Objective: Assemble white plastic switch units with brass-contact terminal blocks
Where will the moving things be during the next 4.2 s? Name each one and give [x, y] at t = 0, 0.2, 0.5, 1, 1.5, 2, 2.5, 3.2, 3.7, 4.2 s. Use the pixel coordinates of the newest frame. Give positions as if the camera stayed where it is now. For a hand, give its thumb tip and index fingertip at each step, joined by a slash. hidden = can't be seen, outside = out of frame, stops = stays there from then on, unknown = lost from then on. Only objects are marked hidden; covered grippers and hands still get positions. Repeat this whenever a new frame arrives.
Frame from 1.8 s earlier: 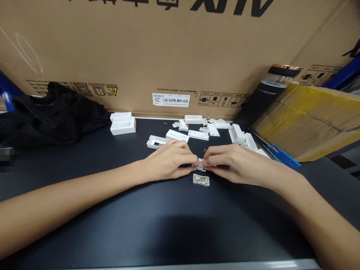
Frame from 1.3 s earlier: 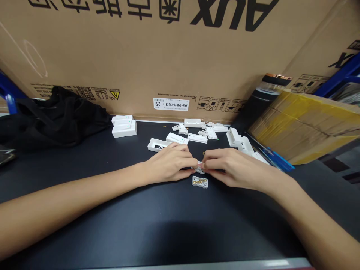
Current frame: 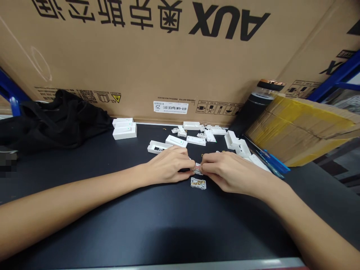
narrow white plastic cover: [199, 166] [199, 165] [200, 165] [223, 169] [225, 180] stops
left hand: [193, 171]/[191, 171] [193, 171]/[190, 170] [193, 172]/[192, 169] [193, 172]/[197, 165] [193, 172]/[196, 166] [192, 168]/[193, 164] [195, 173]/[196, 170] [192, 185]/[191, 171] [193, 187]/[191, 175] [194, 184]/[194, 177]
right hand: [207, 170]/[208, 178] [208, 170]/[209, 178] [207, 169]/[211, 178] [222, 172]/[222, 167] [218, 173]/[222, 169] [209, 171]/[208, 167] [206, 165]/[205, 168] [207, 177]/[206, 171] [204, 173]/[202, 170] [212, 160]/[212, 157]

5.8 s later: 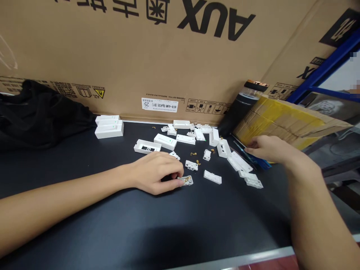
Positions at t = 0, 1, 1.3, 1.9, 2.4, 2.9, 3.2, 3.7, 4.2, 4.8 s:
metal tweezers: [242, 143] [232, 149] [234, 150] [236, 134] [205, 150] [213, 154] [205, 157] [202, 158] [207, 158] [212, 164]
left hand: [182, 183]/[177, 181] [182, 182]/[177, 180] [182, 185]/[178, 178] [184, 187]/[181, 167] [182, 170]/[177, 170] [183, 185]/[177, 175] stops
right hand: [246, 148]/[252, 151] [241, 153]/[239, 154] [246, 156]/[239, 156] [226, 145]/[230, 138] [192, 164]/[191, 157] [204, 165]/[200, 165] [198, 168]/[194, 168] [196, 168]/[193, 169] [199, 171]/[193, 170] [203, 173]/[196, 175]

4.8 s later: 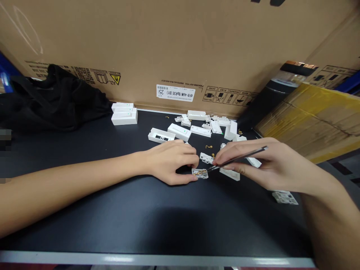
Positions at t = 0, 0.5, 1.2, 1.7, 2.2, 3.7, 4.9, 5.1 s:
metal tweezers: [237, 158] [233, 159] [226, 136] [239, 121] [267, 136] [271, 145] stops
tiny silver metal pin: hidden hidden [202, 152] [201, 143] [201, 143] hidden hidden hidden
left hand: [196, 178]/[193, 170] [197, 178]/[191, 170] [196, 180]/[192, 171] [199, 162]/[190, 160] [192, 153]/[183, 157] [202, 164]/[207, 158] [191, 152]/[192, 150] [193, 151]/[191, 151]
right hand: [226, 167]/[218, 168] [222, 167]/[213, 169] [220, 142]/[217, 145] [228, 128]/[228, 128] [271, 142]/[274, 146] [208, 144]/[200, 145] [206, 151]/[198, 151] [206, 150]/[199, 150]

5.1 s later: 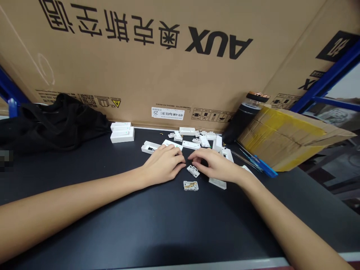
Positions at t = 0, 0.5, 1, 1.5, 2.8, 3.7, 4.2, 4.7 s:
tiny silver metal pin: hidden hidden hidden [192, 154] [193, 167] hidden hidden hidden
left hand: [185, 164]/[183, 164] [176, 161]/[175, 162] [179, 160]/[179, 162] [191, 156]/[187, 152] [189, 171]/[190, 165] [189, 172]/[187, 168] stops
right hand: [195, 163]/[189, 163] [197, 161]/[192, 161] [198, 160]/[193, 158] [195, 158]/[193, 158] [197, 169]/[199, 174] [202, 144]/[200, 144] [192, 146]/[193, 144] [184, 151]/[180, 145]

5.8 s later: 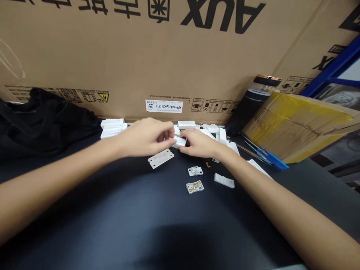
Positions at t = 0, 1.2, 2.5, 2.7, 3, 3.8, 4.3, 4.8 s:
flat white plate with holes: [161, 158] [177, 154] [200, 160] [201, 160] [201, 161] stops
left hand: [176, 145]/[169, 143] [165, 154]/[167, 157] [187, 174]/[187, 166] [187, 174]/[187, 166] [187, 173]/[189, 167] [186, 172]/[190, 169] stops
right hand: [180, 147]/[181, 144] [179, 159]/[178, 158] [205, 167]/[193, 166] [206, 167]/[193, 166] [205, 167]/[191, 167] [204, 170]/[191, 171] [205, 171]/[193, 171] [204, 171]/[197, 174]

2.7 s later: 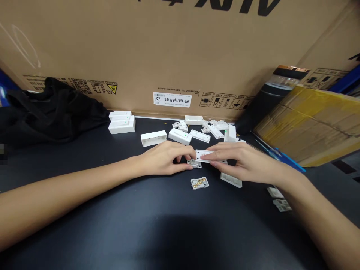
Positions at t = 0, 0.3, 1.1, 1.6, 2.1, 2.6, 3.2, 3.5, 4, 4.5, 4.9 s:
flat white plate with holes: [209, 156] [208, 157] [206, 159] [207, 159] [207, 159] [207, 160] [207, 160] [208, 159] [204, 145] [196, 152] [196, 152]
left hand: [192, 169]/[193, 162] [193, 169]/[195, 162] [192, 168]/[196, 165] [193, 168]/[196, 164] [191, 168]/[196, 165] [191, 168]/[195, 165] [191, 168]/[196, 165] [191, 168]/[196, 164] [191, 169]/[184, 164] [191, 168]/[191, 159] [194, 150]/[197, 149]
right hand: [213, 164]/[199, 162] [212, 164]/[197, 163] [211, 167]/[197, 167] [212, 168]/[199, 167] [210, 168]/[203, 171] [211, 167]/[205, 171] [211, 167]/[205, 171] [212, 167]/[199, 166] [208, 150]/[203, 149] [208, 149]/[204, 147] [225, 150]/[221, 153]

